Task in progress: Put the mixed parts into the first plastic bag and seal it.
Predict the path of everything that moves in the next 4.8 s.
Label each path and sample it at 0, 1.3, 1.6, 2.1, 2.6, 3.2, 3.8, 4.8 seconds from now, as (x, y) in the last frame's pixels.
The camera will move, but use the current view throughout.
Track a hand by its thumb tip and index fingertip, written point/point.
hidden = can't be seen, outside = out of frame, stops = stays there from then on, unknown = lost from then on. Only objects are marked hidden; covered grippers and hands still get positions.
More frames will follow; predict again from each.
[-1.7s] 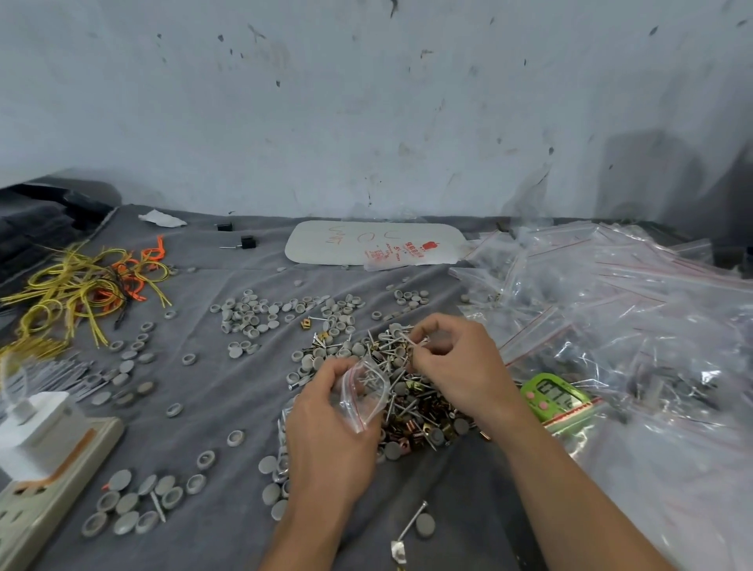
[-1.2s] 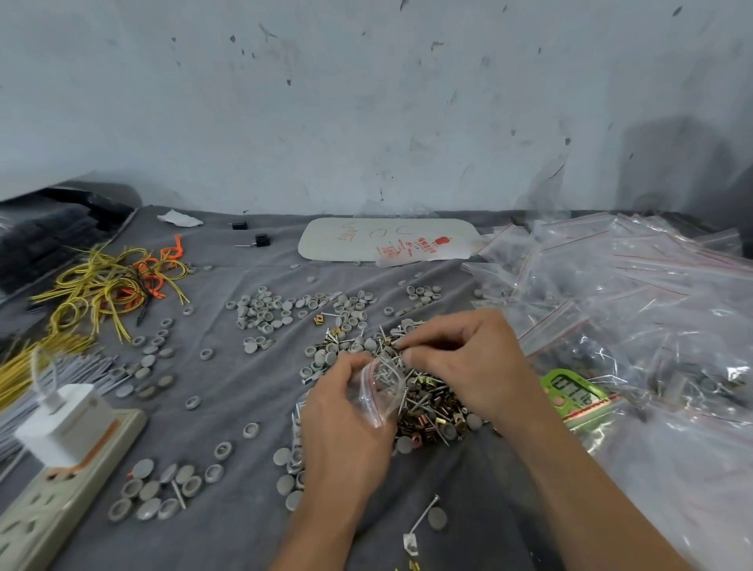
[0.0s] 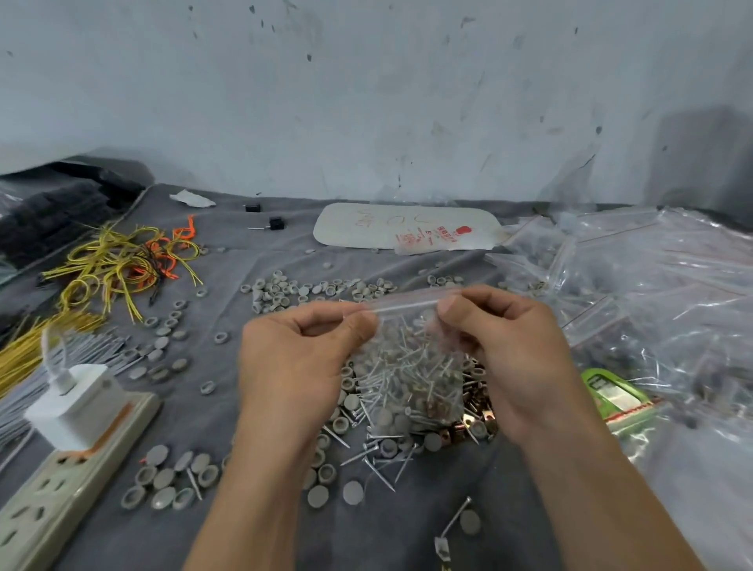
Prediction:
small clear zip bag with red seal: (406, 359) (407, 379) (413, 385) (416, 385) (412, 382) (405, 361) (427, 314) (563, 336)
left hand: (373, 318)/(367, 307) (403, 324)/(399, 325) (417, 337)/(421, 331) (414, 335)/(416, 335) (391, 321)/(403, 335) (364, 307)/(378, 317) (406, 356)/(406, 350) (527, 340)/(547, 300)
right hand: (432, 306)/(430, 306) (424, 331)/(430, 346) (415, 336)/(416, 341) (424, 340)/(430, 343) (430, 334)/(436, 343) (398, 386)/(396, 375) (416, 362)/(418, 345) (610, 343)/(576, 319)

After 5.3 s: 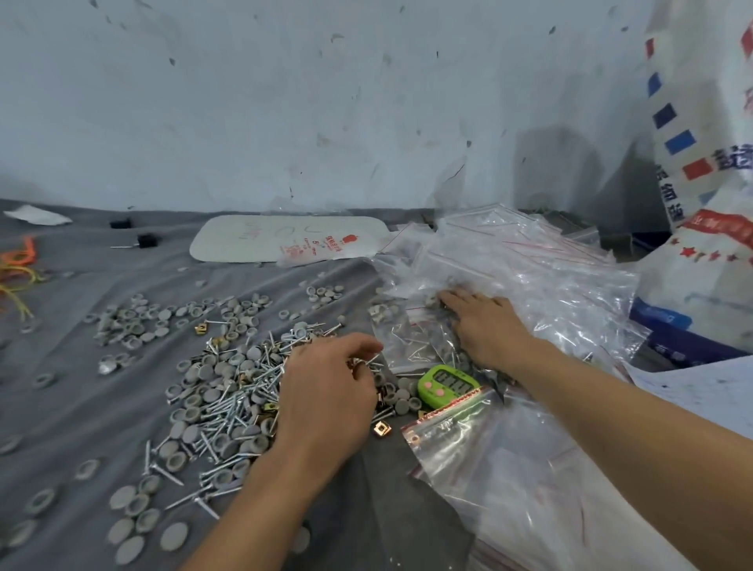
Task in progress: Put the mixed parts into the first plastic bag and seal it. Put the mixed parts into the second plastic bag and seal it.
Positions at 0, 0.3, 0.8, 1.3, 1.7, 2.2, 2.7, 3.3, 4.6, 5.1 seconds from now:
small clear zip bag with red seal: hidden hidden hidden (552, 480) (577, 482) (450, 411) (240, 368) (206, 373) (184, 374) (63, 396)
left hand: (362, 362)/(382, 339) (385, 387)/(400, 373) (439, 448)/(449, 405) (566, 530)/(552, 442) (534, 507)/(516, 419) (425, 410)/(413, 369) (186, 357)/(180, 360) (155, 393)/(158, 411) (210, 391)/(223, 341) (185, 445)/(221, 341)
right hand: (456, 325)/(439, 288) (478, 349)/(452, 328) (500, 445)/(482, 444) (574, 537)/(549, 444) (590, 442)/(568, 419) (444, 384)/(442, 377) (516, 380)/(553, 304) (258, 354)/(271, 374) (235, 376)/(214, 383) (176, 379)/(170, 405)

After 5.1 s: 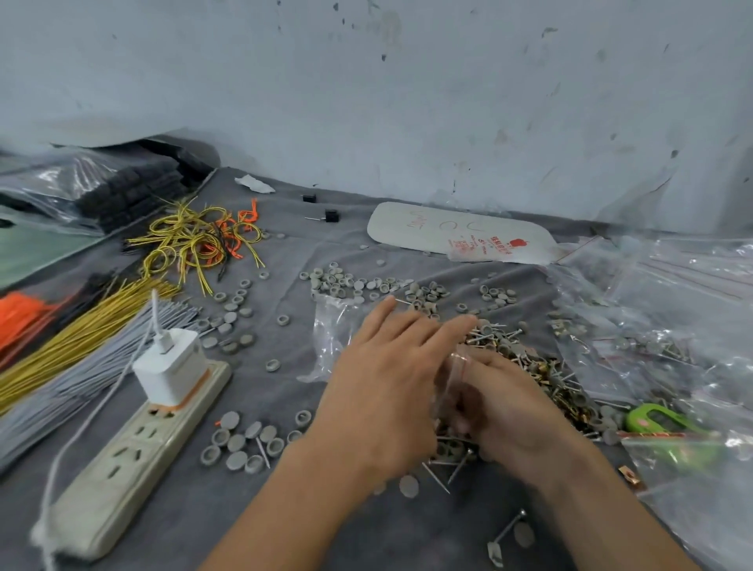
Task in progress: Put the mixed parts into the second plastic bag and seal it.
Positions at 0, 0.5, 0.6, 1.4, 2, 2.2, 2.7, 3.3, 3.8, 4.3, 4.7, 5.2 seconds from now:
small clear zip bag with red seal: (347, 341) (295, 351) (288, 352) (285, 355) (297, 358) (318, 355) (351, 365) (365, 362) (383, 358) (367, 361) (386, 357) (363, 363)
left hand: (430, 410)/(468, 325) (315, 351)/(316, 296) (308, 349)/(311, 299) (323, 362)/(322, 313) (334, 360)/(336, 310) (361, 364)/(366, 310) (397, 389)/(407, 330) (416, 380)/(423, 333) (417, 363)/(409, 317) (410, 387)/(411, 319) (422, 368)/(416, 318) (395, 384)/(408, 315)
right hand: (429, 350)/(424, 372) (352, 281)/(358, 262) (321, 276)/(332, 256) (398, 297)/(387, 295) (410, 328)/(396, 325) (426, 336)/(412, 329) (444, 358)/(441, 352) (403, 363)/(401, 360) (428, 363)/(428, 357) (453, 338)/(445, 336) (437, 332)/(425, 328) (415, 363)/(419, 353)

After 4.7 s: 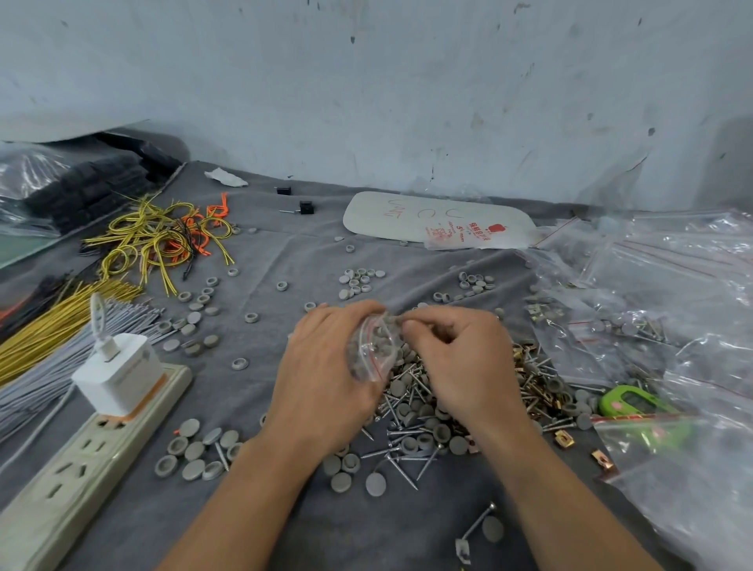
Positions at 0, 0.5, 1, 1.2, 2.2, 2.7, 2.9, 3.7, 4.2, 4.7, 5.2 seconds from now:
small clear zip bag with red seal: (351, 351) (330, 358) (331, 362) (330, 364) (335, 355) stops
left hand: (388, 361)/(381, 309) (365, 378)/(375, 306) (384, 381)/(380, 314) (389, 376)/(385, 328) (376, 372)/(379, 321) (380, 365)/(383, 332) (381, 352)/(362, 313) (369, 366)/(373, 318) (379, 368)/(378, 301) (380, 373)/(374, 315) (373, 369)/(375, 319)
right hand: (404, 322)/(391, 319) (384, 356)/(389, 346) (401, 337)/(397, 330) (385, 347)/(383, 339) (406, 335)/(412, 339) (370, 356)/(339, 343) (424, 321)/(401, 309) (393, 343)/(385, 327) (398, 332)/(383, 316) (383, 371)/(372, 369) (397, 332)/(393, 328)

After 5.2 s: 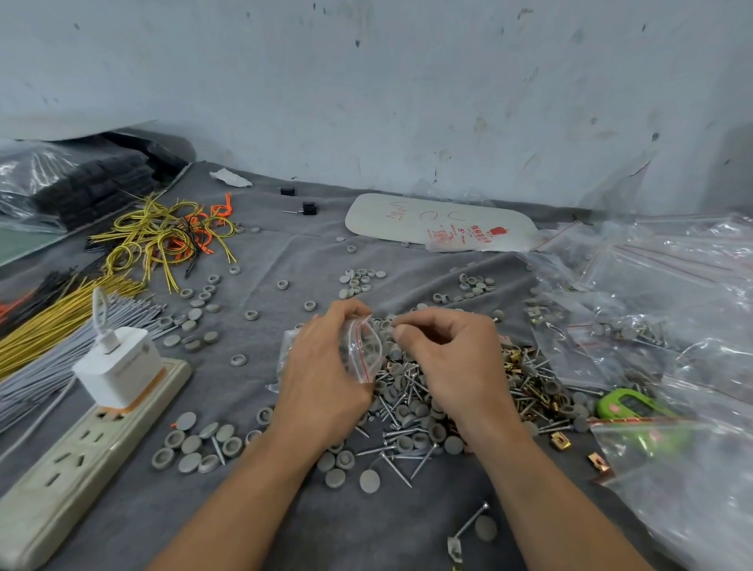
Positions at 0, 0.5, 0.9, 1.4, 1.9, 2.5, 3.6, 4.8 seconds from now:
small clear zip bag with red seal: (334, 353) (335, 351) (314, 348) (314, 349) (319, 351) (352, 353) (371, 354) (372, 354)
left hand: (370, 368)/(372, 317) (371, 367)/(369, 315) (337, 359)/(337, 312) (336, 364)/(340, 313) (342, 366)/(347, 316) (385, 364)/(375, 324) (391, 385)/(387, 320) (388, 382)/(387, 319)
right hand: (394, 330)/(390, 327) (428, 317)/(412, 306) (384, 353)/(394, 382) (382, 357)/(371, 361) (381, 350)/(374, 355) (361, 348)/(360, 336) (427, 366)/(453, 390) (443, 356)/(448, 352)

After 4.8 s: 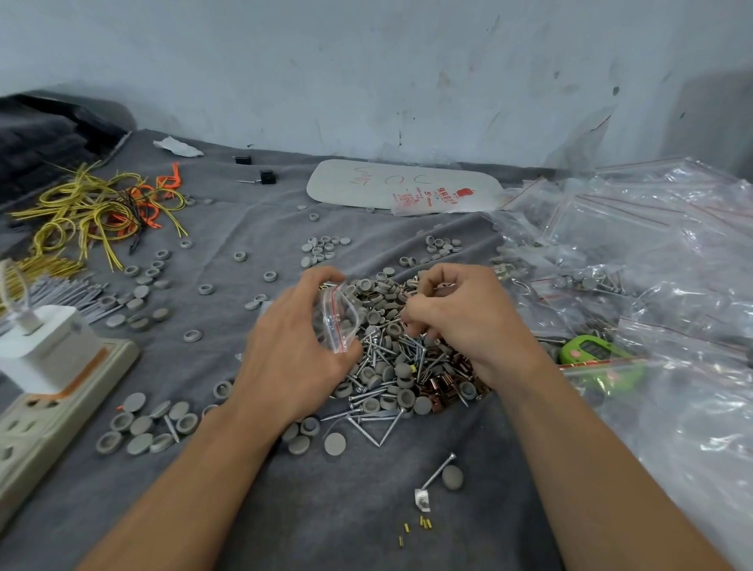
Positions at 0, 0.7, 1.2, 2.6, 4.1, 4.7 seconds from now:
small clear zip bag with red seal: (334, 318) (333, 316) (333, 316) (333, 317) (365, 337) (361, 340)
left hand: (353, 346)/(347, 281) (356, 348)/(351, 283) (354, 347)/(349, 284) (355, 349)/(348, 283) (393, 369)/(386, 291) (390, 369)/(392, 296)
right hand: (407, 315)/(412, 310) (431, 277)/(439, 302) (444, 319)/(431, 320) (492, 307)/(483, 314) (479, 387)/(476, 385) (402, 351)/(389, 325)

